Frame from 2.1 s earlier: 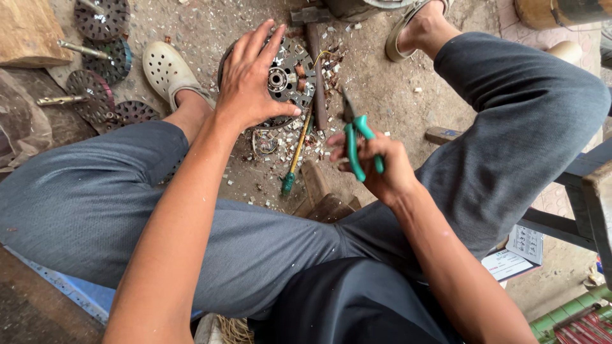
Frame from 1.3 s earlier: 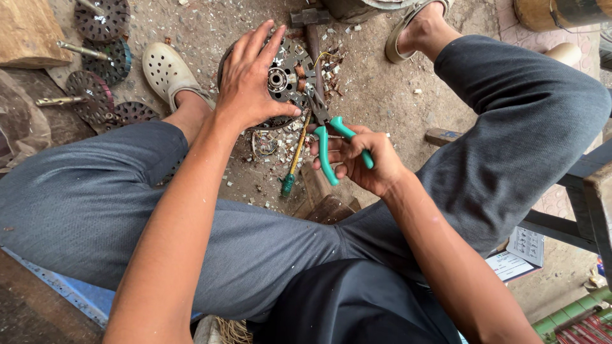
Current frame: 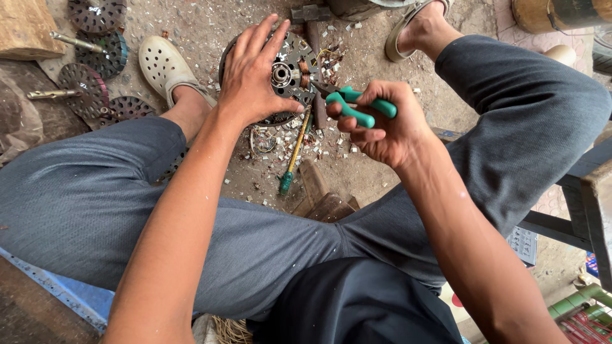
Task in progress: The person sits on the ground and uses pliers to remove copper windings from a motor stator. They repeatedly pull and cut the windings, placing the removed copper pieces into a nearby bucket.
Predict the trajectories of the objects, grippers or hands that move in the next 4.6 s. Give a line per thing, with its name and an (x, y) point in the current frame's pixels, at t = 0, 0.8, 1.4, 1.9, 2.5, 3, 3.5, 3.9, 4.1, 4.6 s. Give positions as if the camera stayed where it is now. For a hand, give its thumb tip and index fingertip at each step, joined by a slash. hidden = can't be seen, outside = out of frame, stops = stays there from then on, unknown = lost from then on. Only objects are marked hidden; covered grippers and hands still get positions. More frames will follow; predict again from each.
green-handled needle-nose pliers: (342, 97) (338, 105) (375, 126) (380, 127) (320, 153) (309, 119) (316, 120) (319, 135) (308, 133) (311, 136)
round motor stator with copper windings: (280, 75) (281, 73) (287, 73) (282, 78) (271, 74) (274, 82) (273, 89) (271, 85) (269, 80) (271, 85)
left hand: (297, 115)/(284, 21) (298, 114)/(282, 19) (295, 41)/(307, 65) (304, 39)/(285, 70) (248, 17)/(232, 10) (260, 34)/(245, 32) (260, 35)/(242, 31) (256, 33)/(241, 30) (255, 30)/(246, 31) (258, 31)/(248, 28)
right hand: (364, 99)/(342, 101) (351, 123)/(333, 102) (380, 157)/(367, 121) (381, 156)/(374, 114) (333, 181)/(309, 131) (311, 141)/(308, 121) (338, 129)/(294, 123) (337, 161)/(293, 131) (328, 166)/(291, 127) (332, 167)/(291, 126)

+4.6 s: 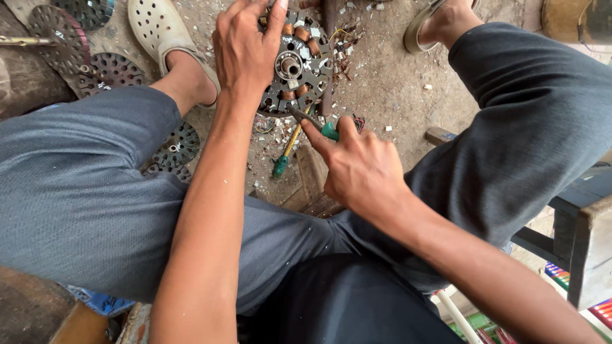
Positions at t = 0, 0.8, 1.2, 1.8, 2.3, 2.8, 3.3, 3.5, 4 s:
green-handled needle-nose pliers: (327, 131) (317, 127) (316, 134) (404, 132) (329, 148) (329, 129) (327, 119) (327, 115) (319, 134)
round motor stator with copper windings: (288, 67) (285, 57) (282, 57) (282, 52) (289, 54) (291, 51) (287, 50) stops
left hand: (284, 2)/outside outside outside outside outside outside outside stops
right hand: (345, 168)/(306, 117) (326, 169)/(300, 114) (321, 174)/(296, 120) (361, 148)/(436, 104) (328, 181)/(317, 130) (349, 159)/(306, 112) (311, 140)/(313, 138) (342, 151)/(306, 107) (314, 166)/(299, 116)

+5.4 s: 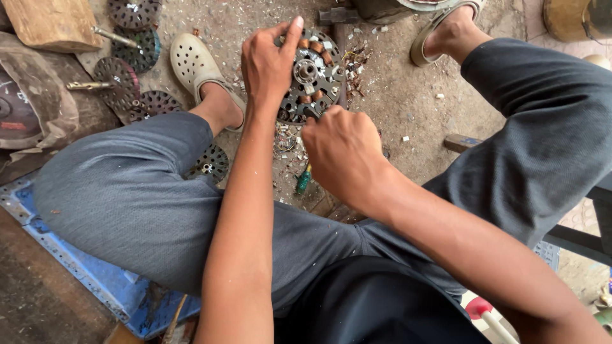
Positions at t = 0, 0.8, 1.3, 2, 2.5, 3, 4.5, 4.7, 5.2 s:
green-handled needle-nose pliers: (316, 114) (337, 136) (340, 138) (320, 107) (329, 107) (339, 106) (360, 148) (362, 143) (360, 137)
right hand: (326, 141)/(331, 146) (341, 168)/(325, 122) (347, 172)/(327, 125) (343, 139)/(345, 140) (324, 130)/(328, 134) (347, 113)/(328, 107) (378, 174)/(348, 150) (380, 170)/(348, 145) (376, 149)/(354, 144)

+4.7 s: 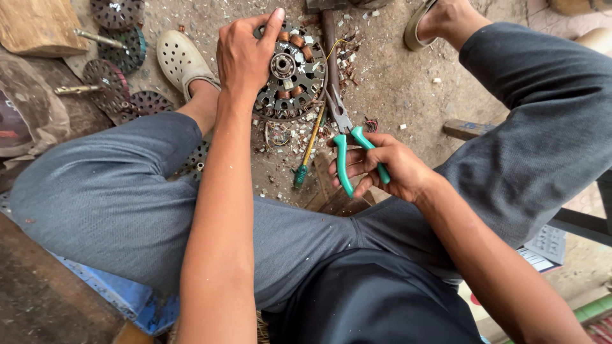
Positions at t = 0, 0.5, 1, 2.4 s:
green-handled needle-nose pliers: (349, 139) (347, 133) (354, 121) (340, 122)
right hand: (368, 165)/(336, 141) (364, 144)/(342, 139) (373, 130)/(353, 134) (347, 148)/(339, 96)

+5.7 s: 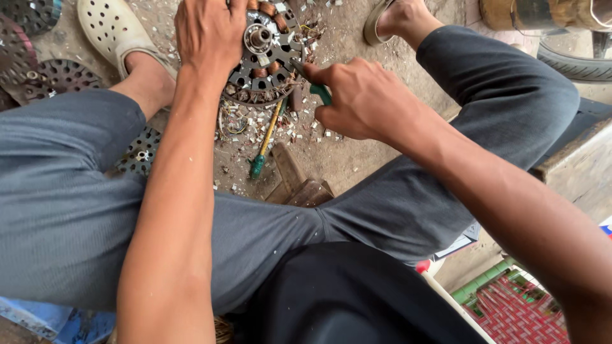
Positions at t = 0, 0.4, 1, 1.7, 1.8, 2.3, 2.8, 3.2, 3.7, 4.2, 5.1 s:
green-handled needle-nose pliers: (317, 87) (318, 81) (320, 101) (317, 97) (318, 94) (317, 86) (322, 100) (320, 103) (330, 105) (317, 128) (327, 107)
right hand: (335, 108)/(310, 63) (336, 99)/(309, 55) (317, 126)/(312, 70) (325, 119)/(317, 66) (329, 110)/(314, 61) (345, 94)/(304, 57) (323, 126)/(302, 70) (316, 130)/(321, 76) (332, 133)/(326, 87) (329, 140)/(315, 115) (344, 124)/(319, 111)

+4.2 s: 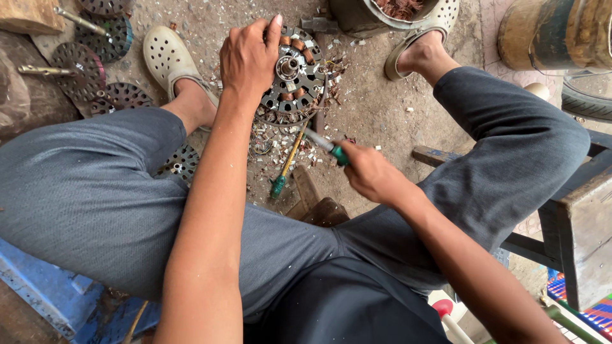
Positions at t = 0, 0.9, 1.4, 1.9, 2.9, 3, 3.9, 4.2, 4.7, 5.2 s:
green-handled needle-nose pliers: (337, 151) (347, 133) (344, 127) (355, 137) (370, 143) (373, 142) (352, 142) (340, 135) (321, 105) (326, 102)
left hand: (280, 18)/(268, 35) (280, 18)/(269, 35) (280, 21)/(269, 37) (280, 20)/(269, 35) (294, 29)/(295, 60) (301, 28)/(296, 61) (272, 8)/(274, 38) (268, 30)/(250, 30) (275, 31)/(255, 33) (274, 29)/(254, 30)
right hand: (347, 162)/(335, 139) (361, 148)/(339, 136) (359, 143)/(336, 132) (363, 160)/(345, 147) (376, 162)/(370, 154) (380, 159)/(373, 152) (351, 158)/(348, 125) (347, 147)/(335, 110) (333, 120)/(308, 96) (332, 122)/(306, 100)

